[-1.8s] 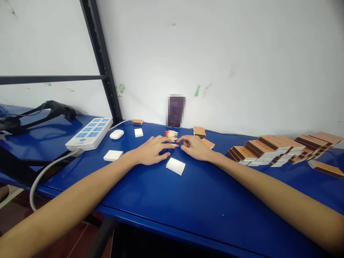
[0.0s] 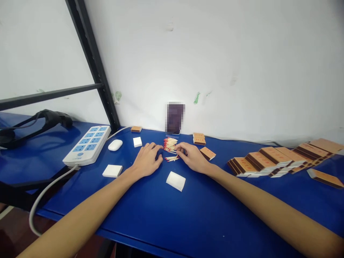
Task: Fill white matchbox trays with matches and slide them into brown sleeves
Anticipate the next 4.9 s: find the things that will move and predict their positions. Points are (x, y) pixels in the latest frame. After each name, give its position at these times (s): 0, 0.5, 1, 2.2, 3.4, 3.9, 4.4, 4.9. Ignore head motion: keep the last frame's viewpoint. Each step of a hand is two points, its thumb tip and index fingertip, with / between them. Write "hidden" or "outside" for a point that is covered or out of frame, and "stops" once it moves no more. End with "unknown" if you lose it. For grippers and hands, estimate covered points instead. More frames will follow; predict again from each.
left hand: (161, 155)/(164, 149) (164, 157)/(166, 155) (167, 161)/(173, 153) (168, 161)/(170, 158) (169, 166)/(169, 166) (172, 177)/(172, 175) (167, 164)/(167, 165) (169, 165)/(168, 166)
right hand: (178, 151)/(175, 151) (179, 151)/(175, 152) (182, 154)/(177, 155) (181, 151)/(182, 151) (183, 165)/(180, 162) (178, 163)/(170, 156) (175, 160)/(173, 160) (180, 161)/(180, 162)

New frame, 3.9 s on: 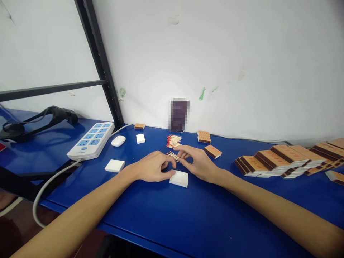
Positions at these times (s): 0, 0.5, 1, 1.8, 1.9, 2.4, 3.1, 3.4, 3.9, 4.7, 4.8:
left hand: (174, 173)/(174, 171) (170, 160)/(170, 161) (172, 161)/(171, 163) (170, 164)/(169, 166) (169, 164)/(170, 166) (169, 166)/(171, 168) (171, 164)/(173, 161) (170, 166)/(175, 157) stops
right hand: (181, 159)/(173, 152) (179, 156)/(176, 156) (183, 157)/(183, 158) (194, 163)/(191, 165) (194, 164)/(188, 166) (177, 161)/(182, 165) (180, 160)/(173, 159) (181, 160)/(174, 160) (184, 162)/(175, 163) (183, 160)/(181, 160) (182, 159)/(181, 160)

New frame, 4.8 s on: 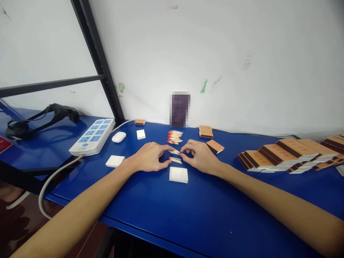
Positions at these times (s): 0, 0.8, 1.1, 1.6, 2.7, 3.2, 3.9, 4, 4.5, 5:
left hand: (170, 161)/(175, 152) (171, 160)/(173, 152) (171, 161)/(174, 151) (169, 161)/(171, 150) (172, 163)/(175, 155) (173, 160)/(174, 153) (173, 159)/(168, 157) stops
right hand: (182, 154)/(181, 155) (195, 156)/(197, 159) (196, 155)/(187, 157) (187, 154)/(189, 157) (178, 150)/(176, 151) (176, 157)/(178, 159) (175, 157)/(177, 161) (175, 157)/(177, 160) (178, 155)/(180, 158) (177, 155)/(180, 157)

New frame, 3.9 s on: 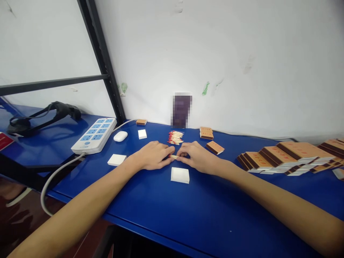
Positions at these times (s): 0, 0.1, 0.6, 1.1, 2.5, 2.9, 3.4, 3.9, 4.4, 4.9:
small bunch of red-tipped matches: (176, 157) (175, 157) (175, 156) (176, 156) (179, 173) stops
left hand: (174, 159)/(169, 157) (175, 159)/(169, 158) (172, 156)/(170, 156) (169, 156)/(170, 156) (178, 172)/(171, 178) (175, 184)/(173, 175) (176, 180)/(177, 173) (178, 182)/(177, 173) (175, 160)/(175, 157) (165, 142)/(166, 139)
right hand: (176, 157)/(178, 161) (176, 157)/(178, 161) (179, 156)/(181, 158) (178, 156)/(180, 157) (184, 176)/(191, 183) (186, 177)/(188, 183) (186, 173)/(189, 181) (184, 174)/(189, 179) (187, 150)/(187, 155) (185, 143)/(182, 140)

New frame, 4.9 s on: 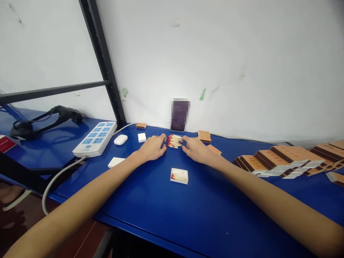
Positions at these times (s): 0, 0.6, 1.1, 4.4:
small bunch of red-tipped matches: (174, 146) (174, 147) (177, 151) (176, 156)
left hand: (164, 145)/(166, 142) (164, 147)/(167, 146) (168, 148)/(168, 148) (196, 144)/(194, 144)
right hand: (184, 147)/(181, 143) (183, 148)/(182, 151) (184, 153)/(183, 155) (181, 145)/(178, 146)

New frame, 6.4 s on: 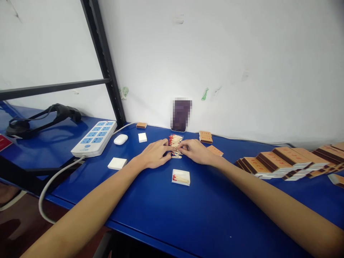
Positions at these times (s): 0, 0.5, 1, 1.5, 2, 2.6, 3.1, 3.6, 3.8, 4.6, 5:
red-tipped match: hidden hidden (178, 148) (180, 149) (182, 149) (187, 151) (185, 150) (190, 151) (190, 151) hidden hidden
left hand: (170, 153)/(177, 150) (170, 151)/(175, 146) (170, 152)/(174, 146) (171, 153)/(177, 148) (173, 153)/(179, 149) (175, 155)/(180, 146) (175, 156)/(180, 149) (172, 156)/(175, 152) (172, 156)/(176, 150) (171, 146)/(173, 142) (169, 149)/(175, 146)
right hand: (179, 149)/(179, 152) (185, 145)/(183, 146) (183, 147)/(182, 149) (187, 149)/(187, 151) (190, 149)/(190, 151) (196, 153)/(198, 155) (195, 151)/(196, 154) (196, 148)/(188, 148) (195, 150)/(185, 152) (178, 154)/(179, 156) (186, 146)/(185, 147)

